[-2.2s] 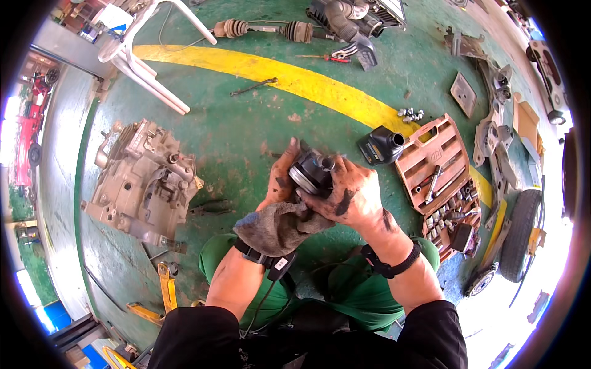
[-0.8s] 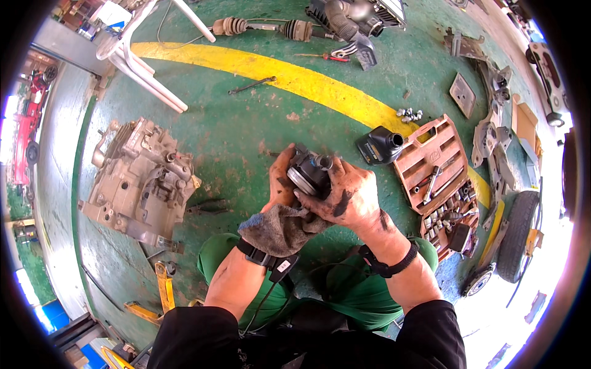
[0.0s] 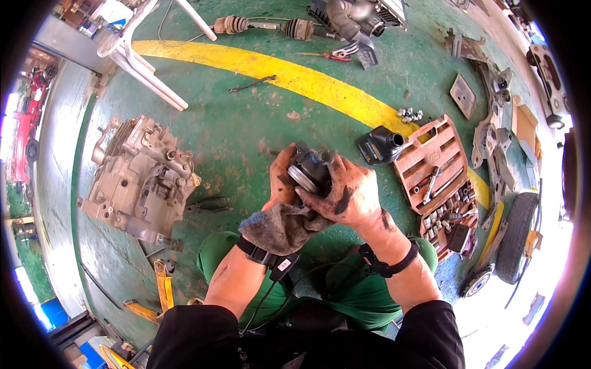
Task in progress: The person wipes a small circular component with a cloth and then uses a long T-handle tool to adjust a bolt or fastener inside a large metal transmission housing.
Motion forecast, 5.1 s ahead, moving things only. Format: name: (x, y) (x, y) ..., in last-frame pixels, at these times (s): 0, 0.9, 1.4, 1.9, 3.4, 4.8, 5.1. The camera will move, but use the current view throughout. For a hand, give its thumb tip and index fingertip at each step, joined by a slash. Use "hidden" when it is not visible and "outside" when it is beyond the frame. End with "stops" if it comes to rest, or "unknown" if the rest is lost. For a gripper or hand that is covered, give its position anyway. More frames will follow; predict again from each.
black and silver clutch release bearing: (311, 171) (342, 146) (337, 158) (328, 168) (362, 128) (236, 131) (230, 137)
dirty grey cloth: (281, 228) (296, 133) (310, 173) (314, 147) (267, 132) (259, 178) (259, 178)
left hand: (288, 144)/(311, 146) (254, 115)/(272, 90) (318, 152)/(324, 128) (299, 127)/(308, 119) (230, 121)/(242, 86) (255, 131)/(232, 114) (244, 140)/(219, 121)
right hand: (305, 191)/(328, 161) (336, 169)/(356, 134) (335, 186)/(344, 144) (331, 192)/(340, 149) (353, 151)/(376, 118) (280, 169)/(280, 142) (285, 182)/(283, 171)

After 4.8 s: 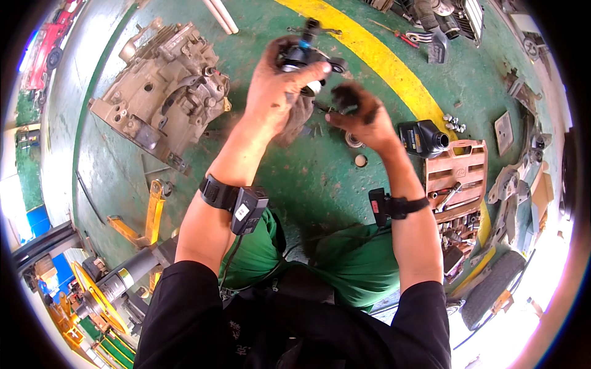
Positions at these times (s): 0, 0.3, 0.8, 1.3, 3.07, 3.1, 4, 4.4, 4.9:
black and silver clutch release bearing: (303, 63) (294, 66) (295, 68) (118, 141) (139, 126) (140, 126) (152, 112) (154, 111) (158, 109)
small metal bolts: hidden hidden hidden (287, 76) (179, 104) (176, 107) hidden hidden hidden
left hand: (327, 69)/(302, 44) (311, 74)/(285, 47) (310, 80)/(285, 52) (104, 150)/(116, 113) (142, 129)/(142, 121) (143, 129)/(143, 121) (156, 114)/(152, 105) (156, 114)/(154, 106) (164, 113)/(151, 101)
right hand: (328, 120)/(336, 93) (316, 136)/(317, 125) (315, 119)/(321, 115) (286, 60)/(283, 71) (163, 79)/(169, 73) (160, 82)/(166, 76) (157, 89)/(165, 85) (166, 83)/(173, 78) (164, 83)/(171, 78)

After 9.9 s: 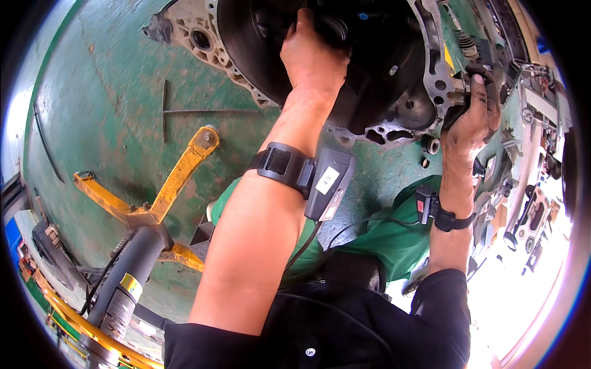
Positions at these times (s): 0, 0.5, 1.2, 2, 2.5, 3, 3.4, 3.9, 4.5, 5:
black and silver clutch release bearing: (331, 29) (322, 30) (325, 28) (327, 23) (326, 25) (325, 17) hidden hidden hidden hidden
small metal bolts: hidden hidden hidden hidden hidden hidden (483, 59) (365, 103) hidden hidden
left hand: (343, 40)/(311, 11) (343, 45)/(311, 19) (339, 29)/(314, 5) (339, 33)/(307, 10) (334, 34)/(303, 5) (329, 26)/(304, 4) (328, 33)/(311, 2) (332, 33)/(326, 18) (339, 51)/(310, 13) (338, 31)/outside
right hand: (478, 77)/(469, 66) (475, 66)/(462, 57) (452, 52)/(447, 35) (460, 36)/(453, 25) (453, 39)/(447, 24) (452, 35)/(440, 29) (496, 50)/(489, 39) (363, 105)/(351, 94) (355, 61)/(349, 54) (358, 61)/(353, 48)

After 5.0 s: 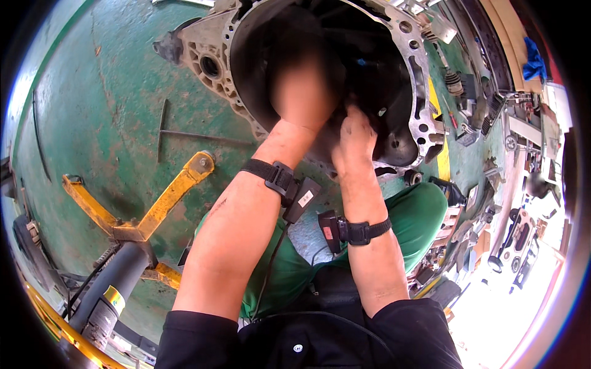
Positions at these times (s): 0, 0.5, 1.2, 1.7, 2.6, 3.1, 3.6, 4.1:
left hand: (338, 73)/(308, 37) (333, 74)/(324, 55) (325, 78)/(319, 53) (337, 80)/(316, 53) (337, 81)/(318, 47) (335, 80)/(312, 49) (330, 73)/(314, 44) (322, 73)/(319, 51)
right hand: (353, 102)/(348, 88) (353, 91)/(349, 82) (346, 90)/(349, 86) (352, 89)/(353, 81) (351, 81)/(358, 77) (348, 92)/(349, 86) (346, 84)/(347, 83) (347, 85)/(348, 81)

